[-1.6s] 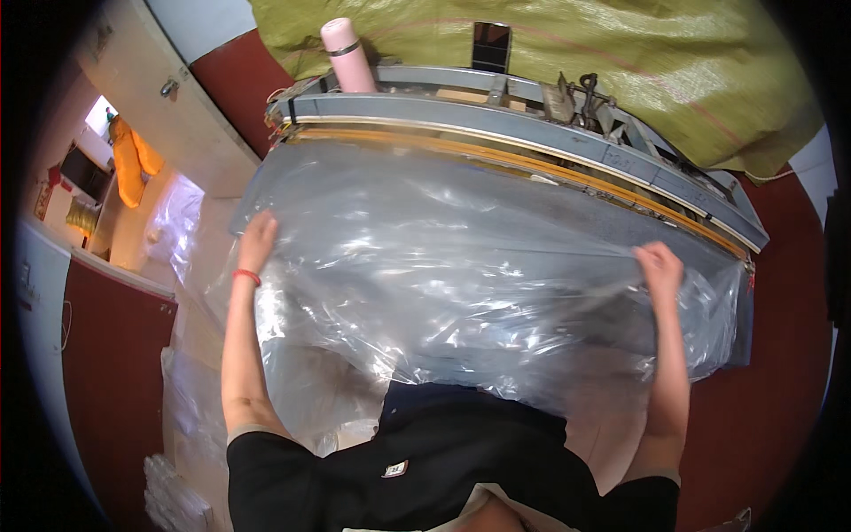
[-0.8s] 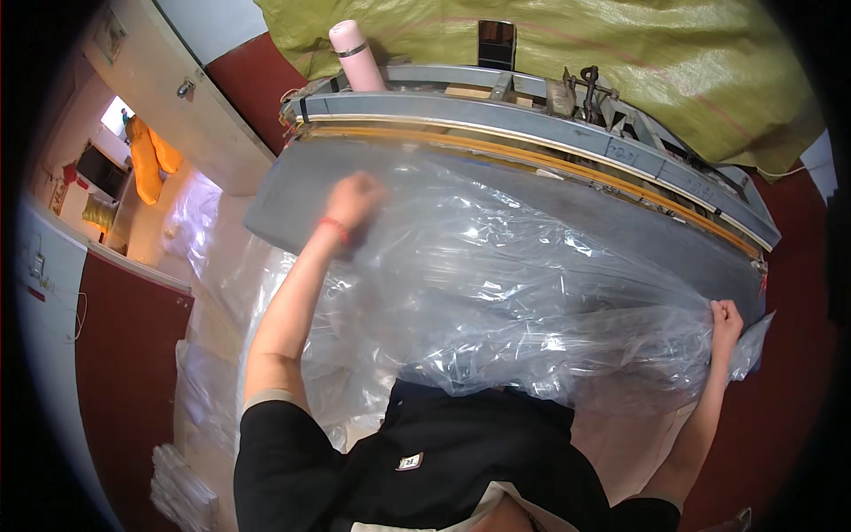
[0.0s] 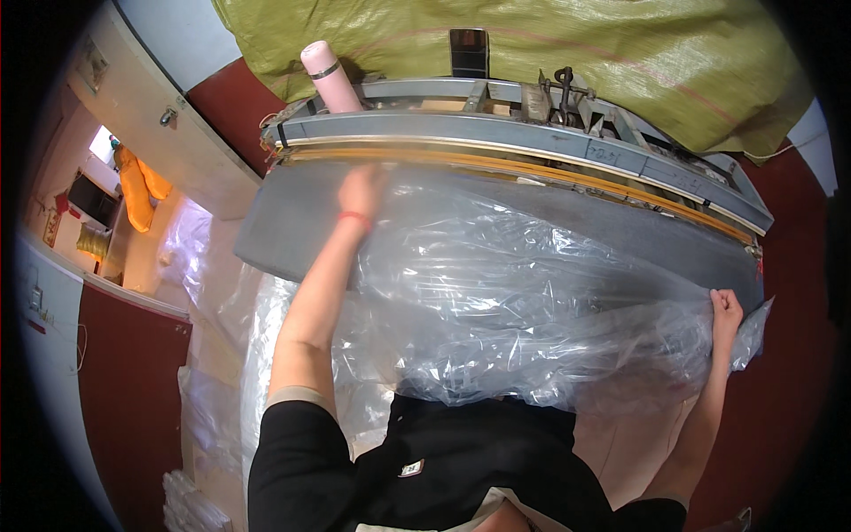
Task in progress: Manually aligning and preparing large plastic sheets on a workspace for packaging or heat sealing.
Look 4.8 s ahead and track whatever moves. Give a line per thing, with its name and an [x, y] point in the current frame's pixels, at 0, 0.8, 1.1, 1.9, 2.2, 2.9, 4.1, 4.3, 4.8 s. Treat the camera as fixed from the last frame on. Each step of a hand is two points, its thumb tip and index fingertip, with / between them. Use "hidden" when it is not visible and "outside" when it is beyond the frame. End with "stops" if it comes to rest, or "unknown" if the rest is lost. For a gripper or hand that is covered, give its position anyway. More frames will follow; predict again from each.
large clear plastic sheet: [499, 293] [515, 277] [513, 279] [501, 330] [494, 342] [451, 289] [390, 296] [324, 318] [272, 351]
left hand: [385, 177]/[377, 173] [345, 147]/[342, 156] [329, 153]/[343, 161] [477, 259]/[460, 259] [450, 312]/[448, 304] [272, 206]/[265, 201] [235, 319]/[235, 319] [193, 305]/[192, 304] [148, 372]/[148, 374]
right hand: [715, 292]/[718, 301] [710, 220]/[712, 224] [721, 221]/[719, 224] [540, 255]/[548, 199] [538, 210]/[530, 213] [751, 283]/[750, 286] [707, 179]/[707, 177] [532, 170]/[530, 168] [298, 279]/[294, 278]

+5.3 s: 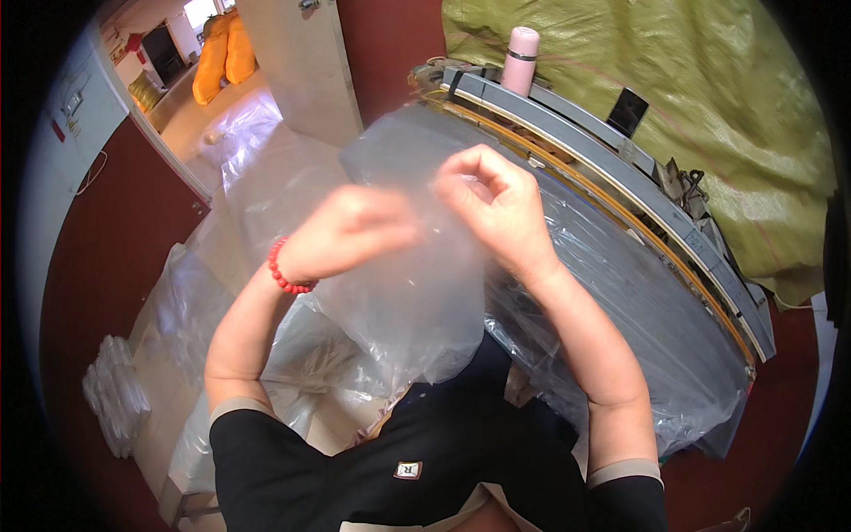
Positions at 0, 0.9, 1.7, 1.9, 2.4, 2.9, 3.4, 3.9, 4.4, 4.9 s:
large clear plastic sheet: [445, 286] [475, 241] [484, 276] [568, 308] [645, 346] [638, 352] [647, 365] [621, 341] [553, 318] [504, 320]
left hand: [401, 223]/[408, 202] [220, 102]/[231, 69] [301, 395]/[312, 383] [487, 300]/[498, 281] [683, 277]/[678, 274] [682, 272]/[677, 267] [593, 279]/[590, 276] [473, 214]/[480, 216] [484, 238]/[487, 234] [518, 271]/[545, 232]
right hand: [437, 186]/[441, 178] [455, 141]/[423, 93] [642, 269]/[630, 259] [661, 287]/[653, 267] [740, 351]/[749, 339] [697, 311]/[688, 305] [727, 394]/[729, 399] [730, 396]/[729, 397] [736, 397]/[736, 401] [737, 403]/[737, 406]

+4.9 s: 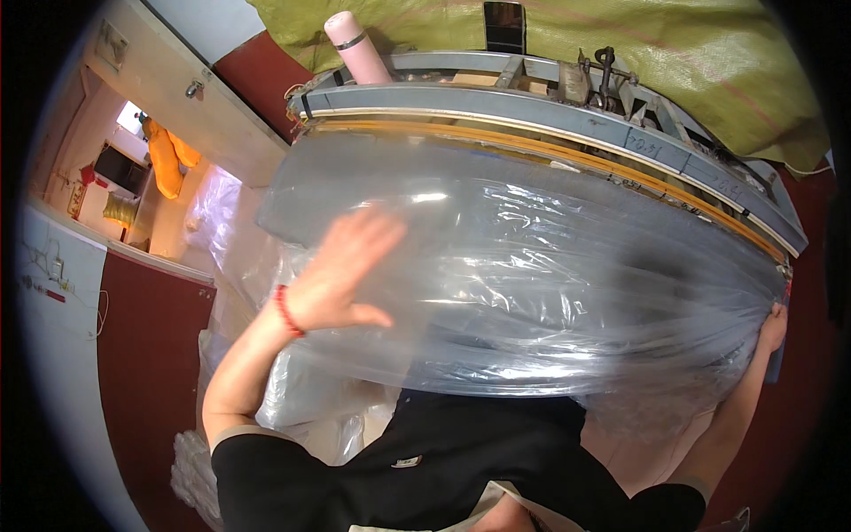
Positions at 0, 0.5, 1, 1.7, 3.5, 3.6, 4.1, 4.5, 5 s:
large clear plastic sheet: [492, 293] [458, 268] [478, 287] [504, 304] [508, 269] [501, 269] [507, 295] [511, 295] [517, 294]
left hand: [390, 288]/[396, 237] [238, 187]/[240, 161] [356, 245]/[352, 236] [397, 200]/[384, 195] [310, 160]/[305, 158] [304, 163]/[299, 162] [397, 266]/[388, 230] [408, 191]/[399, 175] [400, 173]/[400, 165]
right hand: [778, 304]/[779, 306] [779, 304]/[780, 308] [779, 303]/[780, 306] [797, 319]/[793, 312] [659, 170]/[674, 154] [630, 175]/[643, 157] [753, 290]/[756, 301] [759, 302]/[762, 314] [758, 302]/[761, 314]

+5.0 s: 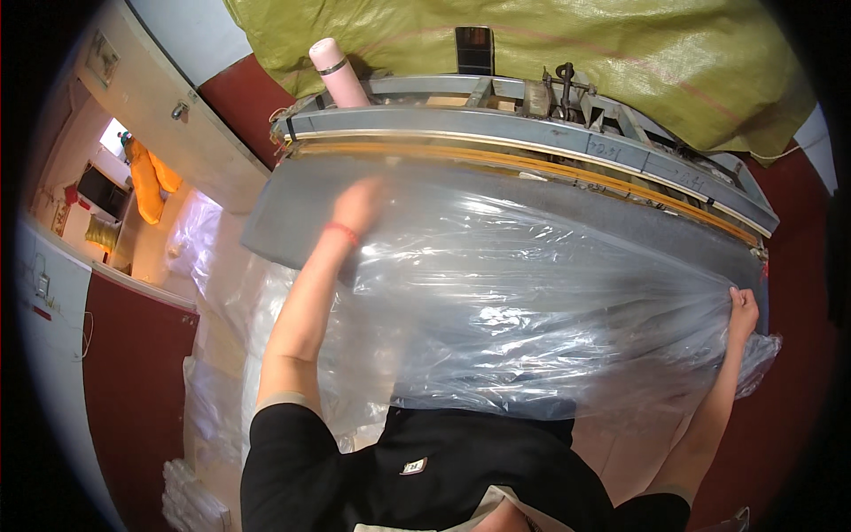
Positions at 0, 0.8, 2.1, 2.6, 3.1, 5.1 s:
large clear plastic sheet: [499, 299] [498, 294] [535, 286] [511, 308] [435, 279] [400, 289]
left hand: [384, 191]/[384, 183] [388, 180]/[378, 177] [337, 152]/[337, 153] [456, 393]/[464, 377] [204, 256]/[204, 251] [221, 151]/[212, 146]
right hand: [737, 289]/[742, 300] [738, 289]/[742, 300] [758, 237]/[761, 236] [752, 355]/[748, 350] [582, 182]/[580, 147] [775, 340]/[776, 343]

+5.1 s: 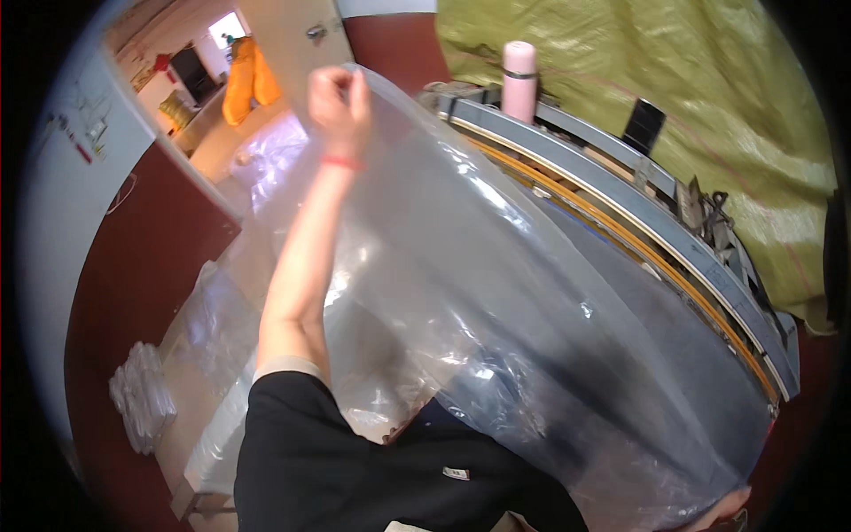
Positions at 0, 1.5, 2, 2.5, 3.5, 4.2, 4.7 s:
large clear plastic sheet: [485, 319] [617, 406] [628, 402] [651, 419] [534, 361] [532, 358] [555, 368]
right hand: [750, 479]/[749, 482] [756, 434]/[752, 438] [756, 432]/[753, 434] [755, 429]/[752, 432] [758, 433]/[756, 437] [759, 437]/[758, 440] [769, 464]/[767, 458]

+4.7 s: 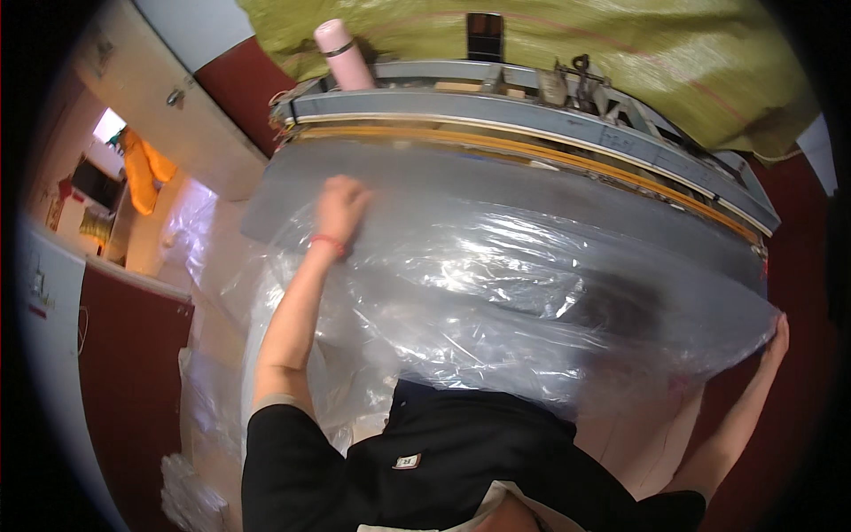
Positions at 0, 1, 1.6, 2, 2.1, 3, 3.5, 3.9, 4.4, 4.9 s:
large clear plastic sheet: [499, 299] [539, 262] [502, 265] [486, 297] [481, 300] [540, 300] [556, 316] [590, 313] [518, 337] [491, 308]
left hand: [366, 192]/[359, 191] [312, 141]/[312, 142] [338, 171]/[339, 169] [308, 228]/[310, 219] [307, 260]/[310, 254] [283, 175]/[273, 167] [600, 357]/[626, 332] [600, 446]/[614, 444] [171, 285]/[177, 254] [371, 289]/[386, 239]
right hand: [786, 314]/[781, 308] [756, 240]/[754, 242] [779, 250]/[788, 249] [441, 200]/[445, 189] [496, 203]/[502, 205] [763, 323]/[765, 327] [769, 326]/[768, 331] [768, 323]/[767, 327] stops

